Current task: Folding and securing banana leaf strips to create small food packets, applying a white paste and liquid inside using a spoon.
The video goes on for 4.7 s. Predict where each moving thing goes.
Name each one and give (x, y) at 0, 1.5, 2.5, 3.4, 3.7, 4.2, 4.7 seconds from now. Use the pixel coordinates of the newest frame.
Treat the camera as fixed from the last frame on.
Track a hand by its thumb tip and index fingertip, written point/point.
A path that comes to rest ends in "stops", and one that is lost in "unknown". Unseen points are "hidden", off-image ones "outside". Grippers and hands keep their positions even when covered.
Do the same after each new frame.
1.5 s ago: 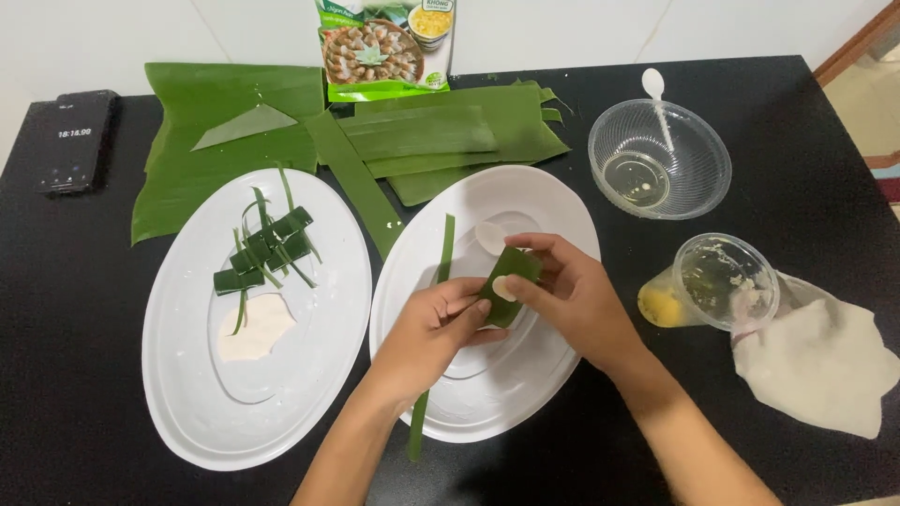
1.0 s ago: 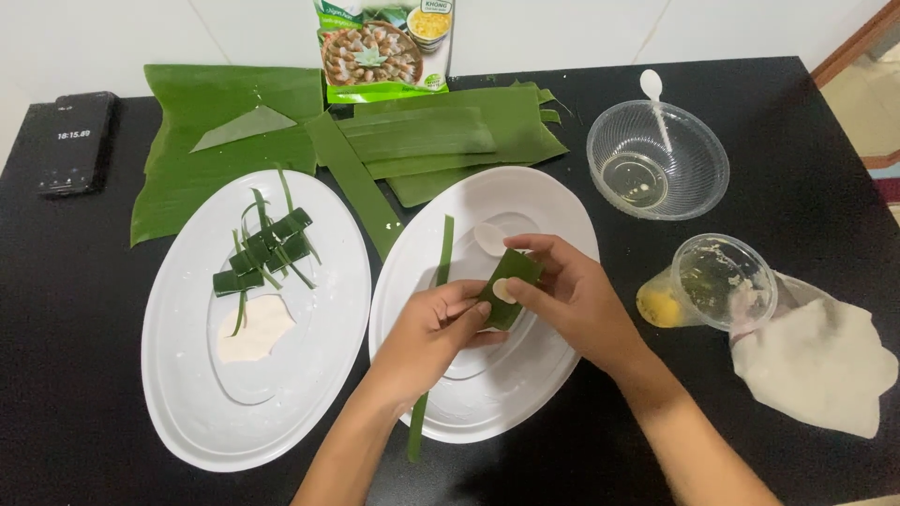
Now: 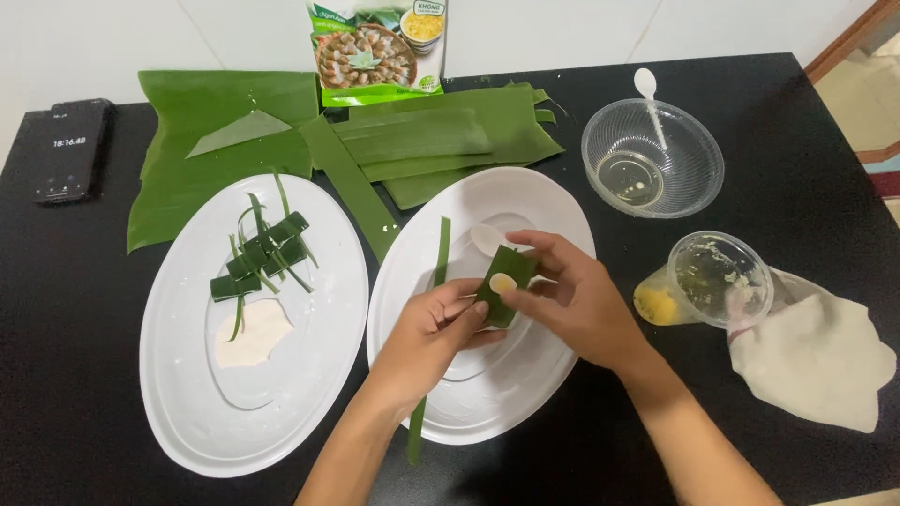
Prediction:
banana leaf packet with dough filling: (505, 284) (484, 300) (490, 302) (499, 316) (502, 320) (499, 311) (485, 297)
left hand: (490, 304)/(507, 282) (483, 276)/(498, 271) (486, 293)/(495, 295) (500, 297)/(504, 305) (502, 301)/(504, 310) (489, 304)/(491, 309) (483, 284)/(476, 261)
right hand: (502, 298)/(508, 240) (511, 297)/(480, 281) (503, 282)/(502, 282) (498, 285)/(491, 281) (496, 285)/(491, 284) (503, 281)/(498, 282) (499, 294)/(498, 278)

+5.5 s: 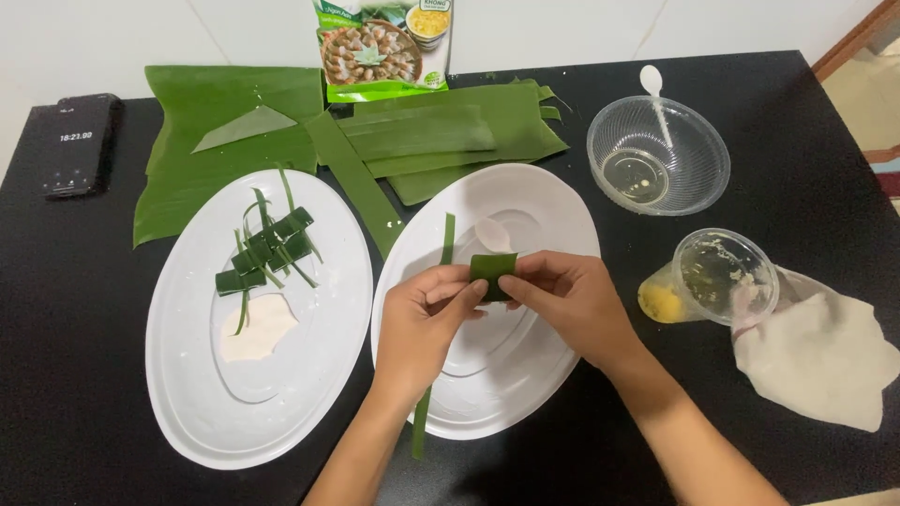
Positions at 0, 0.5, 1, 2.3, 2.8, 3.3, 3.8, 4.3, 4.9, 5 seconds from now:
banana leaf packet with dough filling: (492, 274) (491, 274) (493, 289) (490, 288) (493, 296) (499, 301) (398, 253) (399, 254) (399, 259) (408, 262)
long banana leaf strip: (447, 257) (447, 257) (447, 257) (447, 257) (447, 257) (447, 257) (447, 257) (400, 353) (435, 380) (440, 396)
left hand: (489, 287)/(487, 274) (489, 292)/(478, 268) (480, 289)/(485, 270) (486, 287)/(459, 270) (496, 301)/(461, 276) (499, 302)/(467, 277) (397, 263)/(399, 247) (400, 267)/(404, 249) (408, 266)/(408, 251) (420, 265)/(422, 252)
right hand: (504, 286)/(501, 274) (498, 288)/(497, 270) (512, 288)/(502, 271) (503, 283)/(500, 278) (490, 285)/(486, 282) (494, 282)/(489, 283) (443, 234)/(458, 200) (446, 230)/(462, 209) (437, 254)/(434, 218) (442, 265)/(437, 237)

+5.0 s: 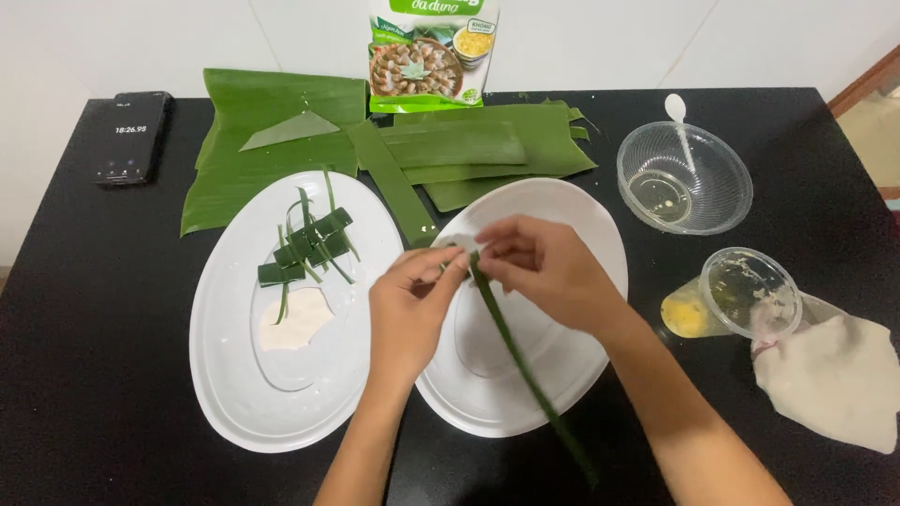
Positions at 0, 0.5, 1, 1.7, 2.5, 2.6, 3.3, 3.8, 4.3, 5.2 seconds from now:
banana leaf packet with dough filling: (451, 261) (481, 274) (482, 277) (481, 289) (342, 229) (376, 235) (497, 269) (511, 291) (532, 318) (485, 266)
long banana leaf strip: (522, 367) (541, 383) (543, 382) (547, 376) (335, 413) (419, 352) (407, 404) stops
thin banana leaf tie: hidden hidden hidden (519, 275) (494, 328) (493, 329) (513, 305) (512, 323) (529, 327) (489, 284)
left hand: (463, 265)/(464, 253) (493, 283)/(496, 276) (493, 285)/(501, 279) (492, 308)/(497, 307) (332, 256)/(322, 235) (393, 252)/(396, 235) (498, 284)/(499, 255) (507, 296)/(507, 281) (529, 314)/(528, 303) (486, 269)/(487, 268)
right hand: (484, 266)/(479, 239) (506, 283)/(497, 272) (502, 288)/(501, 280) (525, 263)/(521, 261) (559, 239)/(558, 236) (558, 238)/(554, 234) (553, 245)/(549, 223) (540, 255)/(541, 229) (546, 250)/(549, 227) (526, 306)/(520, 291)

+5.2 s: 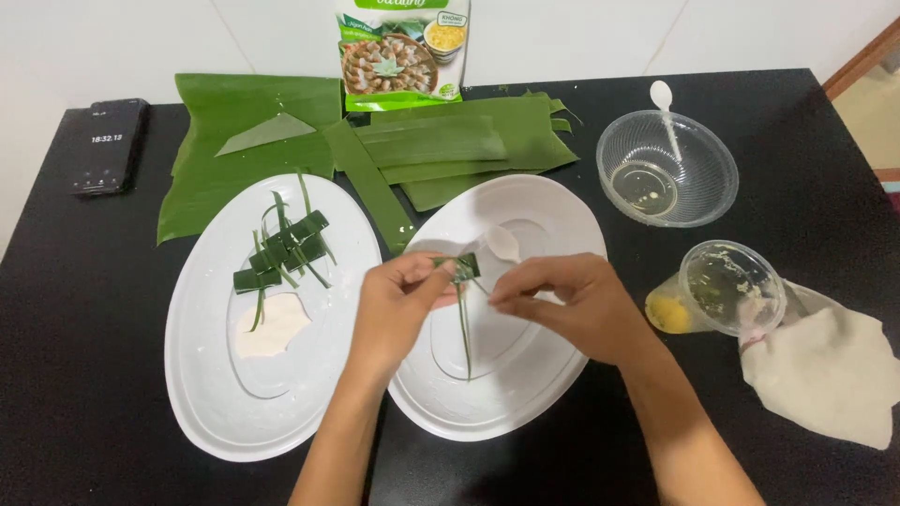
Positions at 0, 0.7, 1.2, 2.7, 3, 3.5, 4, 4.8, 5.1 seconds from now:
banana leaf packet with dough filling: (460, 267) (438, 250) (447, 258) (484, 306) (478, 281) (482, 299) (482, 296) (486, 300) (488, 304)
thin banana leaf tie: (463, 285) (447, 274) (450, 279) (464, 318) (483, 277) (477, 299) (475, 296) (485, 291) (485, 284)
left hand: (460, 270)/(463, 268) (427, 252)/(431, 247) (432, 257)/(438, 256) (478, 299)/(470, 288) (484, 293)/(460, 267) (479, 314)/(457, 275) (464, 303)/(465, 306) (480, 301)/(476, 291) (482, 293)/(476, 286)
right hand: (499, 307)/(492, 292) (473, 319)/(469, 294) (470, 308)/(466, 296) (485, 303)/(479, 289) (490, 280)/(485, 273) (491, 302)/(487, 299) (491, 295)/(494, 299) (498, 292)/(494, 292) (496, 289)/(488, 284)

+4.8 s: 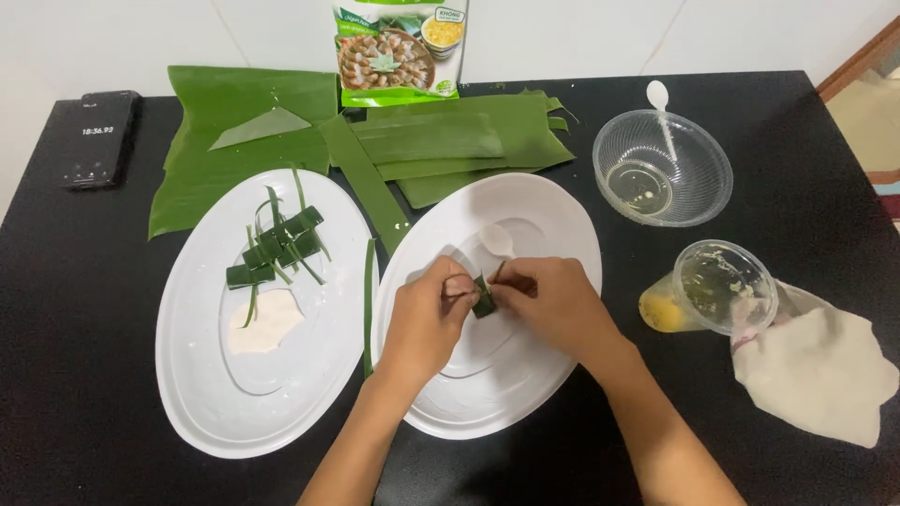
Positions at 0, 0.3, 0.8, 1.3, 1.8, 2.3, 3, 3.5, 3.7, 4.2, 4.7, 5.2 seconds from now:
banana leaf packet with dough filling: (482, 298) (484, 301) (485, 305) (482, 303) (481, 307) (484, 305) (482, 306) (479, 305) (481, 301) (480, 291) (472, 266) (469, 264)
thin banana leaf tie: (481, 288) (481, 282) (481, 285) (481, 284) (479, 287) (481, 289) (481, 289) (476, 289) (475, 286) (480, 290) (472, 265) (460, 262)
left hand: (476, 299)/(472, 289) (478, 290)/(472, 283) (481, 289)/(484, 288) (473, 283)/(485, 285) (472, 283)/(484, 288) (468, 283)/(479, 292) (475, 287)/(487, 290) (469, 291)/(474, 293) (470, 296)/(470, 301) (469, 304)/(463, 304) (432, 269)/(442, 269) (431, 264)/(437, 265)
right hand: (494, 290)/(490, 290) (493, 286)/(485, 282) (490, 289)/(485, 284) (496, 288)/(485, 272) (488, 300)/(479, 291) (497, 295)/(485, 289) (488, 298)/(487, 283) (484, 294)/(473, 284) (491, 290)/(473, 279) (507, 272)/(502, 269) (508, 266)/(504, 263) (506, 274)/(481, 270)

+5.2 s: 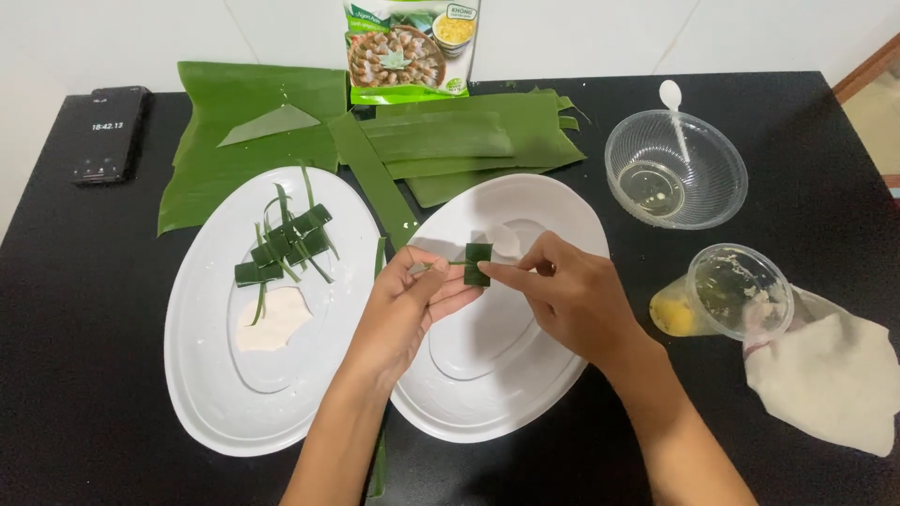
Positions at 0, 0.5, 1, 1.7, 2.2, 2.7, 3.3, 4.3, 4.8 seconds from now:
banana leaf packet with dough filling: (478, 264) (469, 269) (485, 271) (483, 270) (483, 271) (479, 270) (484, 272) (485, 271) (307, 225)
thin banana leaf tie: (468, 263) (455, 269) (464, 275) (473, 277) (475, 274) (471, 277) (475, 279) (476, 279) (329, 232)
left hand: (439, 264)/(445, 265) (459, 270)/(438, 256) (478, 275)/(446, 250) (479, 277)/(441, 253) (466, 275)/(437, 253) (474, 276)/(436, 255) (478, 281)/(438, 258) (483, 283)/(439, 258) (325, 255)/(284, 250)
right hand: (515, 275)/(489, 270) (503, 283)/(479, 278) (494, 273)/(490, 277) (492, 277)/(489, 274) (493, 274)/(491, 271) (490, 278)/(490, 273) (492, 279)/(493, 273) (488, 279)/(493, 276) (494, 268)/(496, 257)

